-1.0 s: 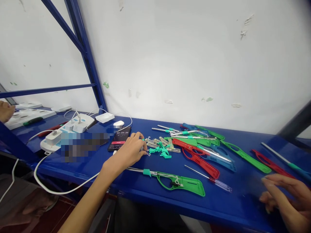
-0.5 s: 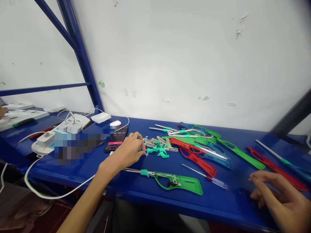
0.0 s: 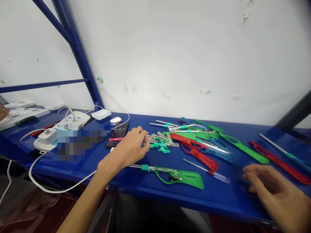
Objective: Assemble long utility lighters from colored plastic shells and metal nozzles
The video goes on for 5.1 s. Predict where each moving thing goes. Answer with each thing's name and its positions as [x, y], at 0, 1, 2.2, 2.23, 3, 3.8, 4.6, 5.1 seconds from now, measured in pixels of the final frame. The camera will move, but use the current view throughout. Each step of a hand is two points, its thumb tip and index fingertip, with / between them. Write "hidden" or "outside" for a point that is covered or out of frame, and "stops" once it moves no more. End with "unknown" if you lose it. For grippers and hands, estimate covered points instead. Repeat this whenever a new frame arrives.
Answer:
small clear lighter fuel tank with white valve: hidden hidden [168, 137] [168, 137] [203, 141] [179, 146] [179, 149] [179, 150]
left hand: [147, 140]/[145, 146] [148, 149]/[148, 153] [151, 151]/[152, 158] [151, 151]/[153, 157] [149, 147]/[151, 152] [163, 143]/[171, 143] [167, 142]/[176, 146] [166, 143]/[172, 147]

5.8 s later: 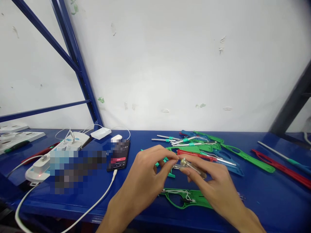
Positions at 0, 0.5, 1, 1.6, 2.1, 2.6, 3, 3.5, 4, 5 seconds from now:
small clear lighter fuel tank with white valve: [193, 168] [192, 170] [192, 170] [192, 169] [193, 167] [191, 155] [187, 157] [185, 166] [185, 162] [184, 164]
left hand: [175, 160]/[180, 164] [174, 159]/[183, 164] [174, 159]/[180, 164] [175, 157]/[178, 162] [176, 159]/[180, 163] [178, 161]/[185, 163] [175, 158]/[184, 157] [175, 157]/[183, 157] [177, 161]/[188, 159] [172, 160]/[187, 162]
right hand: [181, 167]/[176, 158] [180, 170]/[174, 159] [181, 170]/[173, 158] [182, 169]/[174, 158] [184, 166]/[176, 161] [189, 155]/[181, 156] [183, 157]/[176, 153] [179, 166]/[174, 164] stops

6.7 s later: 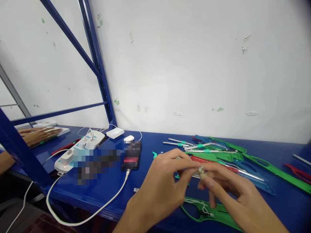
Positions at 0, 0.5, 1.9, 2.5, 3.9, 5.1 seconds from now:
small clear lighter fuel tank with white valve: [203, 172] [202, 171] [200, 168] [224, 156] [256, 159] [265, 155]
left hand: [196, 167]/[212, 169] [193, 166]/[204, 172] [198, 165]/[197, 169] [175, 150]/[173, 152] [162, 166]/[161, 176] [169, 161]/[167, 168]
right hand: [200, 177]/[191, 168] [198, 177]/[191, 169] [200, 170]/[191, 169] [224, 156]/[218, 157] [244, 147]/[252, 152] [247, 149]/[274, 175]

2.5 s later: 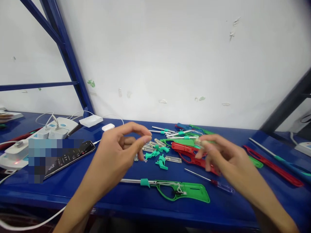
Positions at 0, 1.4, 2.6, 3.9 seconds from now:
small clear lighter fuel tank with white valve: [200, 143] [226, 144] [234, 140] [190, 158]
left hand: [154, 139]/[151, 141] [140, 156]/[139, 166] [148, 151]/[145, 158] [149, 156]/[146, 164]
right hand: [200, 143]/[195, 144] [218, 134]/[223, 138] [220, 135]/[237, 157] [178, 156]/[184, 165]

